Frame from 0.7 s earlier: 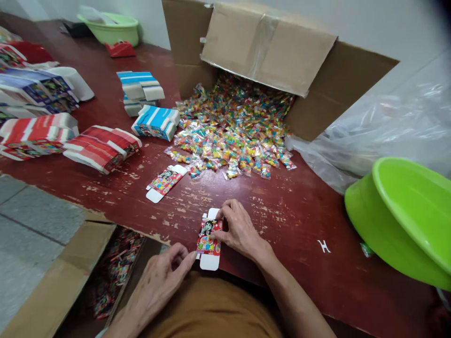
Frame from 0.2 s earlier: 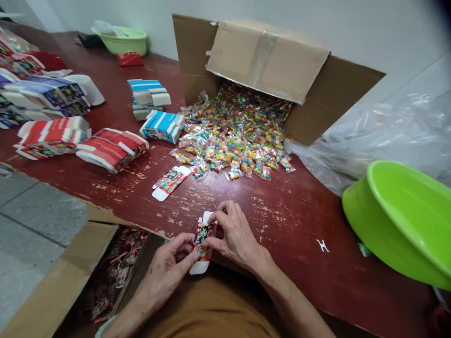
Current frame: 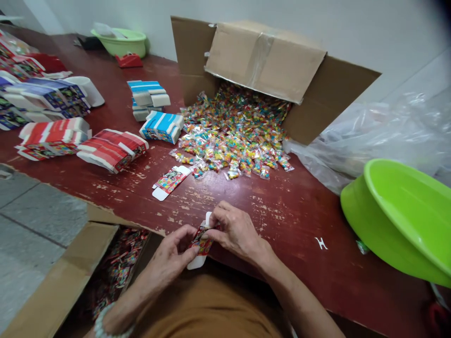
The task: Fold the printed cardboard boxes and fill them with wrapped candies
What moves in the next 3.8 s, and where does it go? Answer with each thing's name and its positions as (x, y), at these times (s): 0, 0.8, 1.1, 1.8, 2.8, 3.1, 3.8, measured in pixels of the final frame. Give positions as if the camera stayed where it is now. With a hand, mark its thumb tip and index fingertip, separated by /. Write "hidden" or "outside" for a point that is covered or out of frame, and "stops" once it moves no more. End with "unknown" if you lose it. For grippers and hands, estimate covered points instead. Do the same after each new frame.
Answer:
red printed candy box: (202, 242) (207, 227) (214, 228) (218, 213) (210, 229) stops
left hand: (203, 246)/(202, 242) (226, 241)/(214, 247) (230, 251)/(218, 246) (221, 212)/(212, 202) (211, 203)/(219, 214) (209, 197)/(225, 215) (213, 203)/(222, 205)
right hand: (206, 236)/(210, 230) (216, 227)/(216, 230) (217, 234)/(217, 224) (224, 203)/(223, 202) (220, 207)/(217, 208) (216, 205)/(214, 205) (219, 206)/(218, 209)

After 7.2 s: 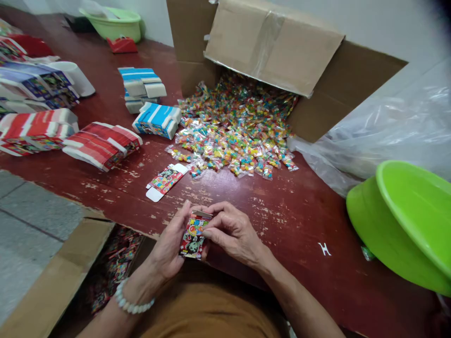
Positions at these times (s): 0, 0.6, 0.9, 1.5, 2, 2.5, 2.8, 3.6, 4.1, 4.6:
red printed candy box: (195, 235) (197, 235) (196, 239) (198, 228) (202, 227) (204, 232) (200, 233) (198, 236) hidden hidden
left hand: (198, 203)/(211, 210) (203, 209)/(210, 206) (202, 202)/(213, 204) (199, 197)/(209, 197) (198, 196)/(208, 196) (211, 207)/(214, 201) (198, 196)/(215, 200) (206, 207)/(215, 201) (72, 226)/(58, 213) (166, 190)/(153, 180)
right hand: (205, 228)/(205, 232) (204, 221)/(217, 199) (206, 221)/(210, 220) (210, 216)/(212, 208) (214, 219)/(215, 205) (212, 215)/(210, 210) (210, 218)/(208, 219) (195, 240)/(199, 218) (205, 223)/(208, 208) (208, 223)/(204, 217)

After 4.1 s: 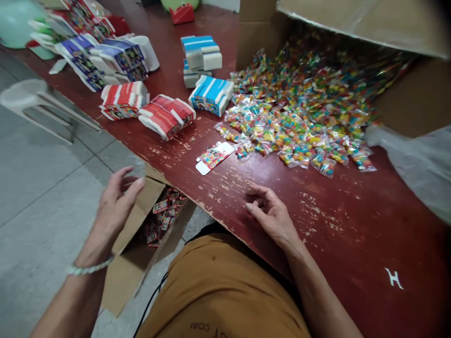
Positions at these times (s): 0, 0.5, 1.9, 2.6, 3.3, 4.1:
red printed candy box: (214, 157) (214, 152) (259, 207) (252, 214) (255, 204) (252, 212)
left hand: (144, 179)/(134, 166) (211, 164)/(201, 153) (261, 215)/(264, 222) (267, 221)/(257, 232) (254, 198)/(244, 177) (254, 191)/(242, 181)
right hand: (248, 204)/(250, 189) (250, 204)/(246, 197) (259, 204)/(262, 190) (258, 207)/(261, 191) (262, 193)/(265, 184) (259, 194)/(259, 197)

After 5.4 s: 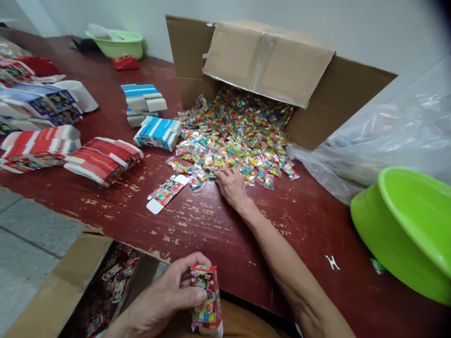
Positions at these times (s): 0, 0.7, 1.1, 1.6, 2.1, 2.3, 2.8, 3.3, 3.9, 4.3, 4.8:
red printed candy box: (206, 299) (190, 246) (208, 244) (203, 250) (202, 254) (201, 251) (199, 252) hidden hidden hidden hidden
red printed candy box: (167, 192) (167, 192) (167, 192) (167, 192) (167, 192) (167, 192) (167, 192) (167, 192) (169, 190) (200, 240) (196, 256)
wrapped candy packet: hidden (242, 196) (216, 222) hidden hidden hidden hidden hidden hidden hidden hidden
left hand: (205, 289)/(208, 272) (200, 246)/(201, 235) (222, 246)/(219, 226) (212, 229)/(213, 225) (196, 216)/(218, 217) (199, 216)/(217, 215) (200, 222)/(208, 224) unknown
right hand: (216, 179)/(213, 174) (246, 184)/(246, 191) (219, 210)/(221, 216) (210, 232)/(208, 218) (207, 230)/(203, 232) (204, 228)/(202, 229) (203, 241)/(202, 239) (215, 234)/(215, 225) (211, 235)/(208, 232) (212, 227)/(219, 208) (201, 247)/(208, 206)

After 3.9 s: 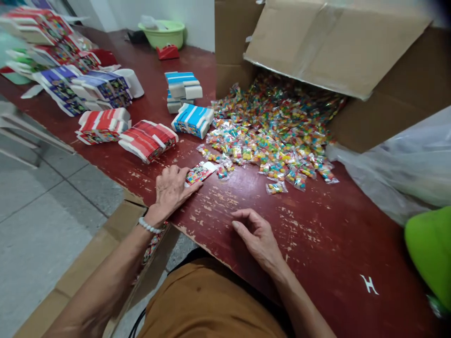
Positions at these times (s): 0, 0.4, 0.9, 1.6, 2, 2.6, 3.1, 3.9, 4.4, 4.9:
red printed candy box: (199, 174) (226, 224) (226, 237) (233, 233) (234, 241) (237, 225) (238, 237) (232, 234) (234, 232) (224, 216)
left hand: (200, 182)/(189, 173) (225, 233)/(218, 209) (232, 260)/(245, 239) (246, 247)/(245, 255) (249, 253)/(238, 268) (237, 224)/(221, 199) (239, 220)/(234, 218) (228, 206)/(242, 231) (242, 220)/(243, 211) (224, 208)/(212, 199)
right hand: (235, 222)/(232, 219) (239, 215)/(246, 198) (232, 230)/(238, 194) (239, 233)/(238, 230) (243, 242)/(242, 228) (244, 214)/(249, 199) (243, 213)/(246, 210) (240, 213)/(240, 214) (245, 219)/(246, 206) (258, 215)/(261, 216)

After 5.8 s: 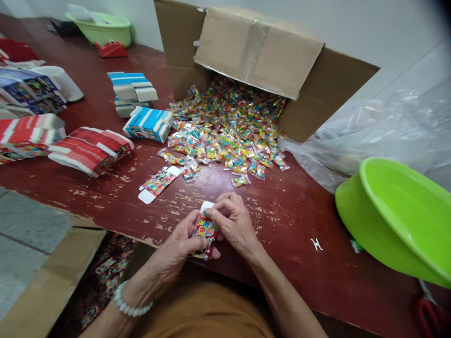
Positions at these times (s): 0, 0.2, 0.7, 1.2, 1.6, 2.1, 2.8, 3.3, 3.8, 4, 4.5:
red printed candy box: (203, 235) (199, 231) (194, 237) (193, 238) (190, 237) (181, 244) hidden hidden hidden hidden hidden
red printed candy box: (159, 183) (159, 183) (159, 183) (159, 183) (159, 183) (159, 183) (157, 182) (165, 191) (185, 225) (189, 240) (194, 233)
left hand: (214, 241)/(214, 220) (204, 216)/(210, 216) (194, 203)/(211, 214) (190, 205)/(214, 213) (190, 203)/(214, 217) (192, 212)/(198, 217) (160, 191)/(143, 178) (160, 190)/(147, 186) (187, 224)/(179, 223) (186, 253)/(210, 239) (208, 251)/(214, 240)
right hand: (206, 208)/(211, 216) (213, 206)/(209, 203) (204, 220)/(197, 222) (202, 221)/(202, 224) (200, 218)/(197, 219) (189, 235)/(185, 231) (204, 224)/(201, 217) (200, 221)/(198, 215) (198, 207)/(201, 195) (200, 215)/(197, 201) (203, 226)/(202, 210)

